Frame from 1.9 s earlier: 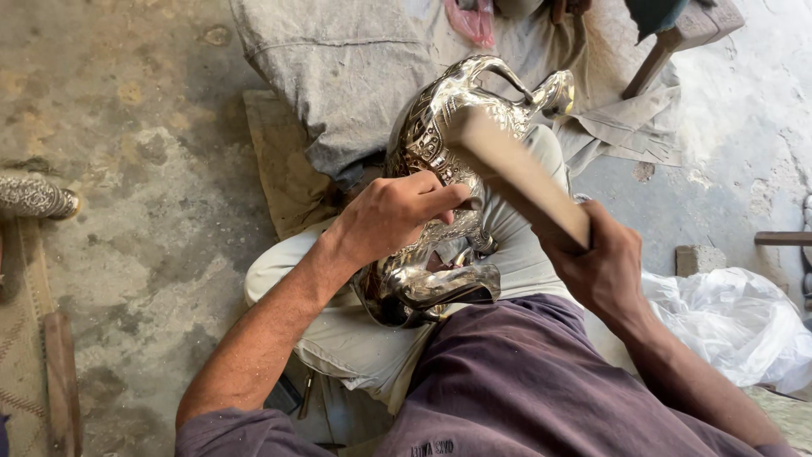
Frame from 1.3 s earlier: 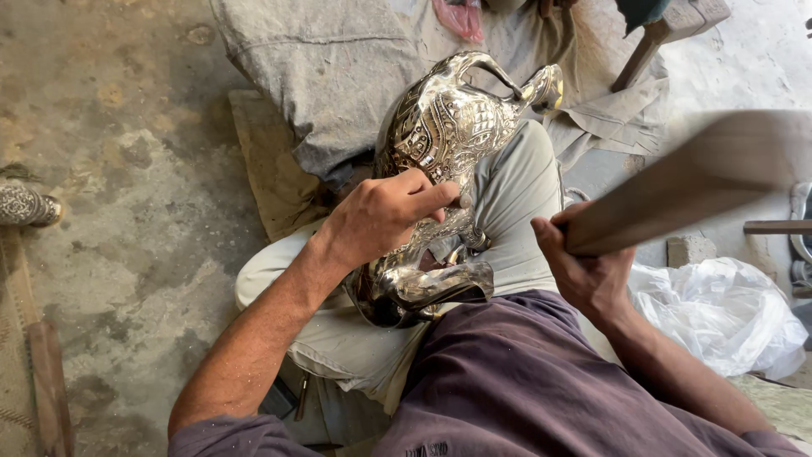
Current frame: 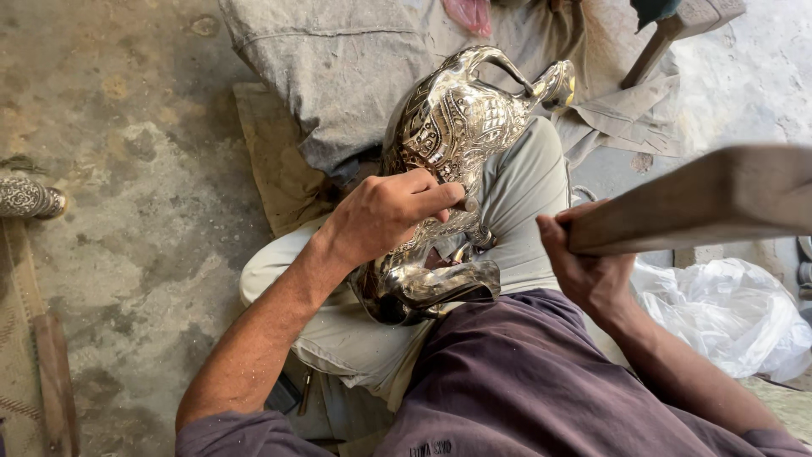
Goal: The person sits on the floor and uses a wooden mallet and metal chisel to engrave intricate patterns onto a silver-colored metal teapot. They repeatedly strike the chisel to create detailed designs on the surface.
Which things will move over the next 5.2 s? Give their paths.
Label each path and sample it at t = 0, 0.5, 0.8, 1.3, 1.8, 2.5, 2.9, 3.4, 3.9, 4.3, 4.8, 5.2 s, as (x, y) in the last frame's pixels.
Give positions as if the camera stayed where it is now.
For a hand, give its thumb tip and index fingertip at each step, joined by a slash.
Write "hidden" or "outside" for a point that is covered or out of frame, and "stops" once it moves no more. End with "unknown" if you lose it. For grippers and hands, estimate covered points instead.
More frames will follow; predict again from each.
wooden mallet stick: (679, 207) (676, 212) (564, 189) (606, 164) (551, 177) (522, 186) (651, 145) (616, 124) (567, 155) (576, 153) (492, 83) (479, 128)
small metal chisel: (462, 203) (463, 203) (462, 197) (458, 195) (461, 195) (460, 196) (457, 201) (339, 243) (325, 288) (390, 216) (439, 179) (440, 176)
left hand: (444, 206)/(461, 193) (446, 203)/(464, 190) (443, 200)/(465, 184) (436, 193)/(466, 179) (444, 196)/(453, 190) (437, 192)/(466, 183) (435, 196)/(453, 187) (359, 239)/(350, 234) (344, 282)/(320, 278) (422, 215)/(390, 199) (456, 180)/(443, 167) (453, 175)/(440, 165)
right hand: (544, 224)/(557, 222) (541, 222)/(559, 220) (543, 220)/(561, 215) (549, 212)/(566, 207) (550, 216)/(563, 211) (536, 209)/(554, 209) (540, 206)/(564, 186) (555, 190)/(561, 197) (538, 194)/(540, 201) (544, 190)/(550, 197) (560, 139)/(584, 89) (553, 104)/(548, 88)

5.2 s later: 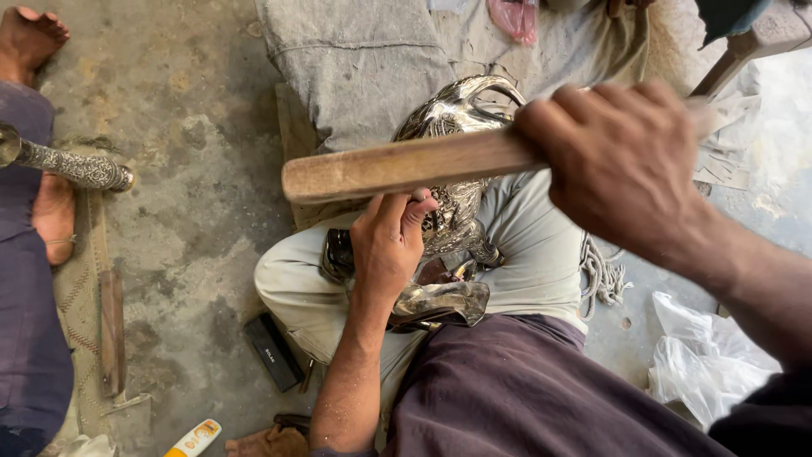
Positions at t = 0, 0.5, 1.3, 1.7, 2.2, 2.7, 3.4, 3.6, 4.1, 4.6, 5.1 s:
wooden mallet stick: (463, 155) (479, 161) (471, 135) (455, 155) (326, 195) (362, 211) (442, 188) (513, 176) (670, 162) (571, 180) (680, 176)
small metal chisel: (420, 197) (423, 194) (428, 190) (409, 210) hidden hidden hidden (408, 208) (471, 200) (477, 194) (483, 200)
left hand: (434, 197)/(422, 187) (429, 198)/(422, 186) (438, 204)/(432, 187) (435, 210)/(421, 204) (430, 214)/(417, 202) (429, 221)/(413, 203) (431, 216)/(421, 209) (436, 209)/(420, 199) (462, 212)/(479, 189) (473, 210)/(484, 184) (465, 211)/(488, 187)
right hand: (542, 137)/(536, 121) (553, 139)/(560, 126) (560, 159)/(566, 144) (575, 153)/(575, 126) (483, 178)/(486, 146) (510, 148)/(506, 136) (521, 149)/(538, 146) (581, 167)/(592, 162) (597, 238)/(622, 223) (584, 231)/(613, 223) (579, 237)/(612, 225)

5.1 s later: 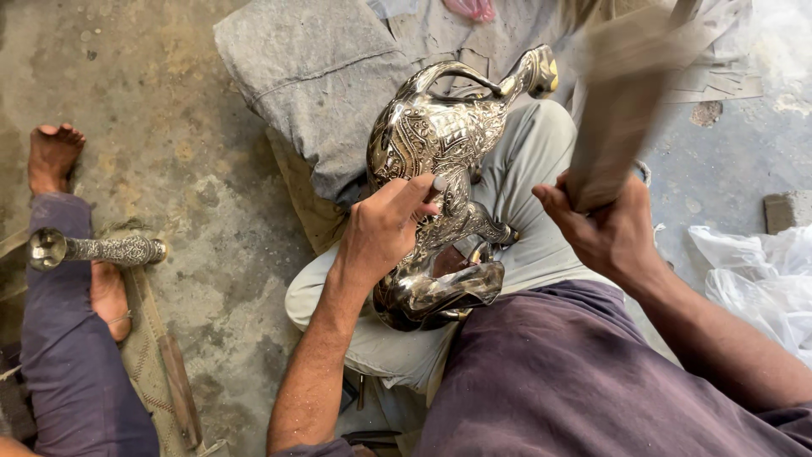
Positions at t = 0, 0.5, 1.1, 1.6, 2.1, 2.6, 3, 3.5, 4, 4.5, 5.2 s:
wooden mallet stick: (624, 108) (574, 137) (567, 115) (536, 151) (573, 163) (564, 146) (542, 201) (561, 184) (490, 29) (367, 119) (374, 115)
small metal chisel: (436, 187) (414, 211) (423, 199) (419, 199) (439, 208) (317, 239) (306, 325) (290, 279) (335, 206) (352, 203) (361, 192)
left hand: (425, 202)/(435, 174) (427, 215)/(418, 197) (425, 210)/(425, 187) (431, 208)/(431, 188) (432, 213)/(441, 194) (343, 234)/(321, 230) (320, 317)/(304, 318) (313, 276)/(297, 272) (355, 220)/(332, 197) (362, 212)/(343, 196) (374, 206)/(356, 188)
right hand: (543, 197)/(574, 177) (551, 178)/(579, 150) (565, 158)/(570, 136) (574, 160)/(575, 144) (560, 161)/(579, 158) (549, 201)/(575, 180) (517, 221)/(512, 211) (531, 231)/(561, 204) (512, 188)/(524, 137) (475, 146)/(434, 96) (482, 140)/(469, 104)

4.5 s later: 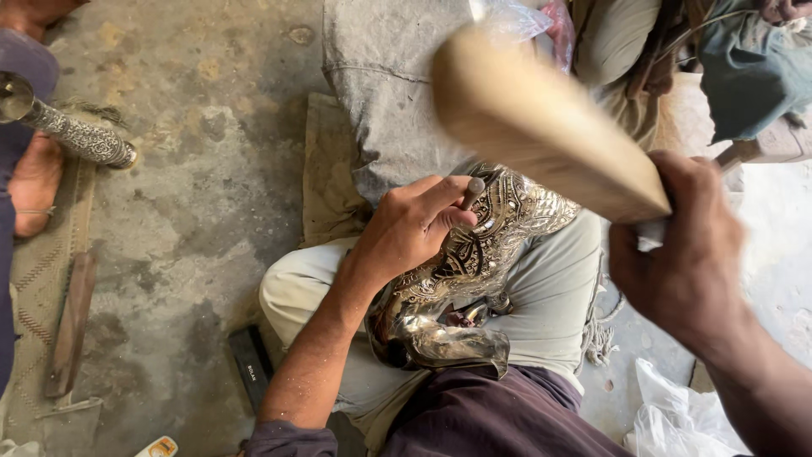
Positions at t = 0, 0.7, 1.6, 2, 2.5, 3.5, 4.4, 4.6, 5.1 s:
wooden mallet stick: (552, 133) (540, 134) (624, 103) (529, 145) (629, 102) (531, 179) (576, 90) (473, 133) (488, 147)
small metal chisel: (471, 196) (474, 191) (471, 200) (468, 198) (474, 197) (471, 209) (451, 184) (447, 188) (438, 186)
left hand: (468, 208)/(474, 185) (475, 209)/(476, 184) (472, 214)/(476, 189) (475, 215)/(479, 186) (478, 218)/(480, 190) (483, 221)/(485, 189) (466, 207)/(455, 184) (465, 205)/(456, 189) (456, 205)/(450, 190)
right hand: (637, 199)/(646, 145) (630, 198)/(642, 166) (615, 195)/(640, 157) (623, 189)/(626, 170) (601, 191)/(623, 169) (609, 182)/(614, 173) (583, 184)/(633, 134) (572, 182)/(614, 140) (598, 163)/(612, 140)

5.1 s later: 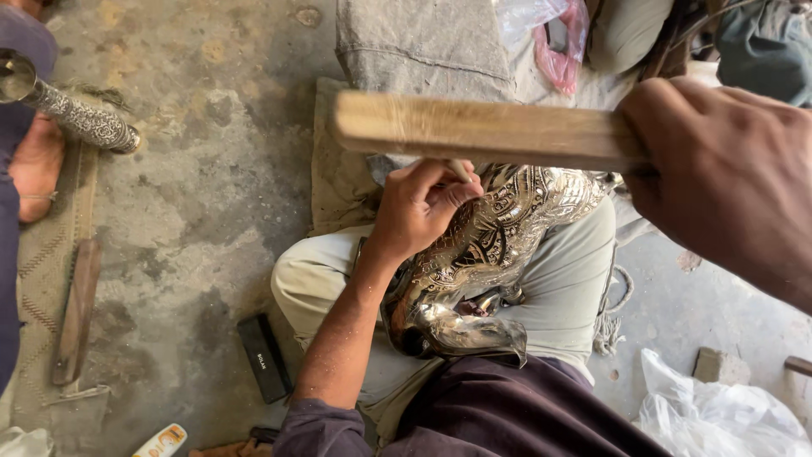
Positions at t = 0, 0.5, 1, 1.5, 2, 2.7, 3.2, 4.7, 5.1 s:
wooden mallet stick: (514, 132) (501, 117) (577, 55) (638, 118) (704, 158) (693, 205) (698, 177) (666, 151) (442, 142)
small metal chisel: (461, 173) (460, 164) (464, 153) (416, 189) (505, 200) (516, 206) (422, 206) (420, 232) (422, 236)
left hand: (480, 192)/(473, 177) (481, 184)/(468, 173) (483, 178)/(474, 163) (446, 202)/(436, 195) (496, 213)/(508, 188) (497, 212)/(520, 196) (447, 217)/(432, 201) (440, 231)/(427, 226) (441, 234)/(426, 230)
right hand: (630, 148)/(647, 124) (612, 153)/(644, 123) (612, 131)/(669, 79) (624, 211)/(667, 190) (631, 267)/(676, 231) (604, 258)/(631, 249) (625, 271)/(658, 255) (598, 253)/(626, 230) (568, 187)/(573, 142)

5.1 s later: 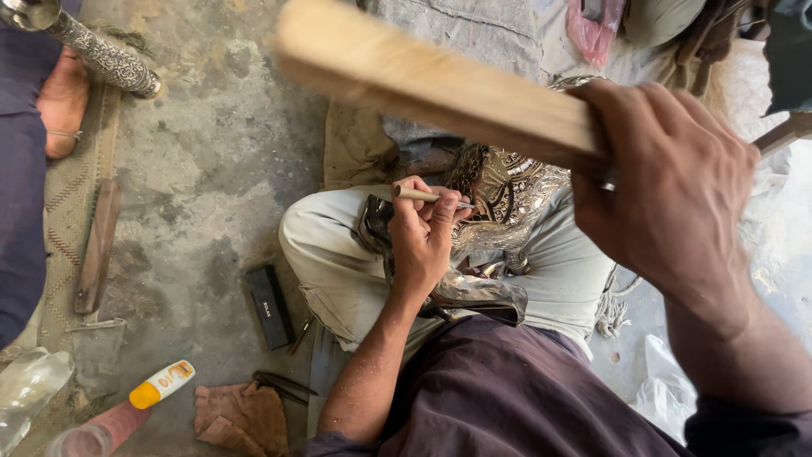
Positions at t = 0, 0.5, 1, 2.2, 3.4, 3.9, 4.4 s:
wooden mallet stick: (463, 91) (458, 135) (452, 137) (464, 158) (390, 181) (473, 142) (508, 147)
small metal chisel: (429, 197) (432, 196) (445, 188) (441, 200) (416, 215) (421, 187) (458, 197)
left hand: (449, 195)/(434, 191) (451, 199)/(439, 190) (470, 200)/(458, 191) (455, 200)/(449, 199) (448, 210)/(450, 204) (445, 200)/(424, 181) (479, 211)/(469, 196)
right hand: (590, 152)/(603, 102) (480, 126)/(500, 110) (571, 128)/(560, 110) (567, 131)/(553, 101) (424, 166)/(436, 141) (570, 206)/(589, 163) (621, 201)/(637, 140)

